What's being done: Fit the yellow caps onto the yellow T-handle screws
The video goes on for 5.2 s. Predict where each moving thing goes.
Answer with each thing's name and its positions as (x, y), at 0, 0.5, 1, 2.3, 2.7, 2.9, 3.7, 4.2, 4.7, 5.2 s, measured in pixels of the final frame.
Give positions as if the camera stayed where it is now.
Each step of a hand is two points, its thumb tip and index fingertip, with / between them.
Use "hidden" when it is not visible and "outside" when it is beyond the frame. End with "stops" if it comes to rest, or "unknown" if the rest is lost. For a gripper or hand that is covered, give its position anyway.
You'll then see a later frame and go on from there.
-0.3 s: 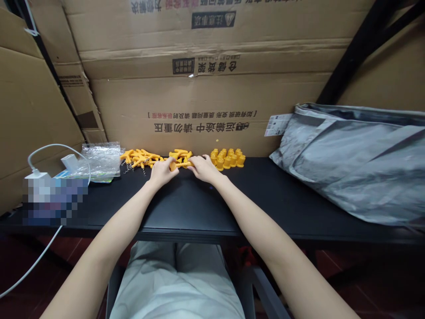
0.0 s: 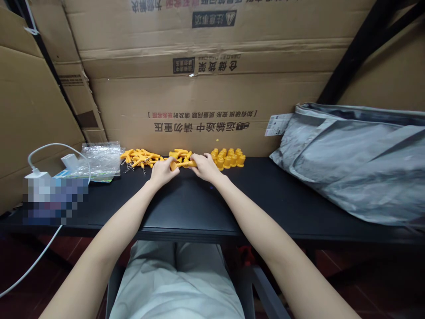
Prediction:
yellow flared cap: (191, 164) (194, 160) (225, 148) (230, 155) (234, 165) stops
yellow T-handle screw: (175, 166) (172, 163) (170, 162) (170, 162) (170, 161) (170, 162) (153, 144) (144, 147) (146, 155) hidden
left hand: (176, 168)/(175, 161) (174, 167)/(173, 160) (173, 163)/(170, 160) (171, 165)/(170, 161) (168, 165)/(170, 160) (167, 165)/(169, 159) (160, 154)/(156, 140) (150, 158)/(146, 145) (156, 161)/(154, 156) (163, 162)/(162, 156)
right hand: (190, 165)/(189, 162) (193, 163)/(192, 160) (221, 147)/(225, 147) (230, 157)/(232, 153) (204, 166)/(204, 166) (203, 169)/(204, 170) (205, 169)/(205, 171) (205, 169)/(205, 171) (203, 168)/(202, 167) (184, 175)/(182, 170)

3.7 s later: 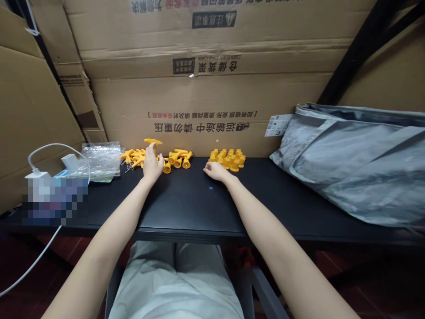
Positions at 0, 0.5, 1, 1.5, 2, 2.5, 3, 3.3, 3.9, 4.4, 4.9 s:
yellow T-handle screw: (153, 144) (144, 147) (146, 155) hidden hidden hidden hidden hidden hidden hidden hidden
yellow flared cap: (167, 167) (167, 167) (167, 167) (167, 167) (167, 166) (167, 165) (170, 162) (176, 161) (182, 159) (187, 163) (187, 163)
yellow T-handle screw: hidden (160, 160) (160, 160) hidden hidden hidden hidden hidden (171, 153) (173, 161) (173, 162)
left hand: (160, 154)/(156, 140) (150, 158)/(146, 145) (156, 162)/(154, 156) (163, 162)/(162, 156) (170, 169)/(173, 166) (169, 168)/(171, 166) (167, 161)/(169, 160) (173, 160)/(175, 160) (172, 161)/(175, 151) (172, 163)/(174, 157) (173, 165)/(174, 159)
right hand: (205, 169)/(205, 171) (205, 169)/(205, 171) (203, 168)/(202, 168) (184, 175)/(182, 170) (188, 172)/(185, 162) (189, 170)/(191, 166) (188, 168)/(188, 164) (183, 161)/(178, 164) (183, 157)/(182, 156) (188, 166)/(185, 162) (187, 165)/(184, 161)

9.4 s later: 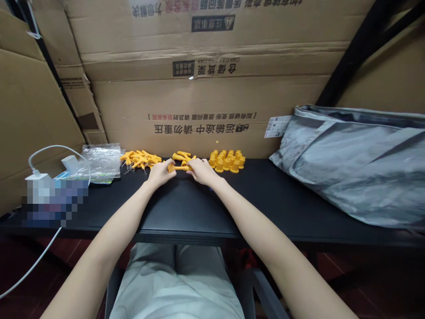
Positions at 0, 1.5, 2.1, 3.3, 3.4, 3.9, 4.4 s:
yellow flared cap: (187, 167) (188, 166) (189, 165) (246, 164) stops
yellow T-handle screw: (172, 167) (158, 163) (159, 161) hidden hidden hidden hidden
left hand: (174, 171)/(175, 165) (159, 165)/(156, 154) (161, 164)/(162, 156) (169, 168)/(172, 166) (170, 169)/(173, 167) (171, 173)/(173, 170) (170, 173)/(173, 170)
right hand: (188, 171)/(186, 167) (188, 169)/(186, 165) (189, 167)/(189, 165) (243, 163)/(245, 164) (243, 162)/(244, 164) (249, 158)/(248, 158) (205, 157)/(202, 155)

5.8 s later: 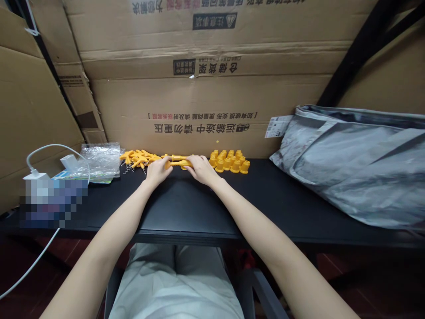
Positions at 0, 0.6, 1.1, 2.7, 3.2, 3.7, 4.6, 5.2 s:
yellow flared cap: (185, 164) (184, 167) (185, 166) (224, 158) (227, 169) stops
yellow T-handle screw: (169, 164) (172, 167) (172, 167) (166, 163) (165, 164) (165, 164) (159, 161) (158, 161)
left hand: (169, 167)/(171, 158) (172, 169)/(172, 162) (173, 170)/(173, 163) (165, 167)/(166, 164) (163, 166)/(166, 160) (164, 164)/(167, 162) (163, 168)/(156, 156) (161, 167)/(158, 158)
right hand: (186, 166)/(184, 161) (185, 169)/(184, 166) (185, 170)/(184, 166) (224, 157)/(227, 155) (227, 167)/(229, 162) unknown

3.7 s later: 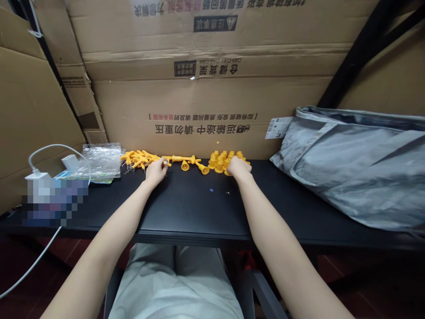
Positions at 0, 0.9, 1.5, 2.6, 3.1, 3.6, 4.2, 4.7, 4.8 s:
yellow flared cap: (204, 168) hidden hidden hidden (178, 150) (192, 152) (189, 157) (187, 161) (187, 161)
yellow T-handle screw: (197, 161) hidden hidden hidden (187, 155) (184, 166) (173, 164) stops
left hand: (165, 165)/(167, 162) (164, 168)/(157, 156) (161, 167)/(158, 159) (166, 166)/(169, 163) (168, 164)/(170, 160) (182, 169)/(182, 160) (174, 167)/(174, 161) (171, 166)/(172, 160) (171, 166)/(172, 160)

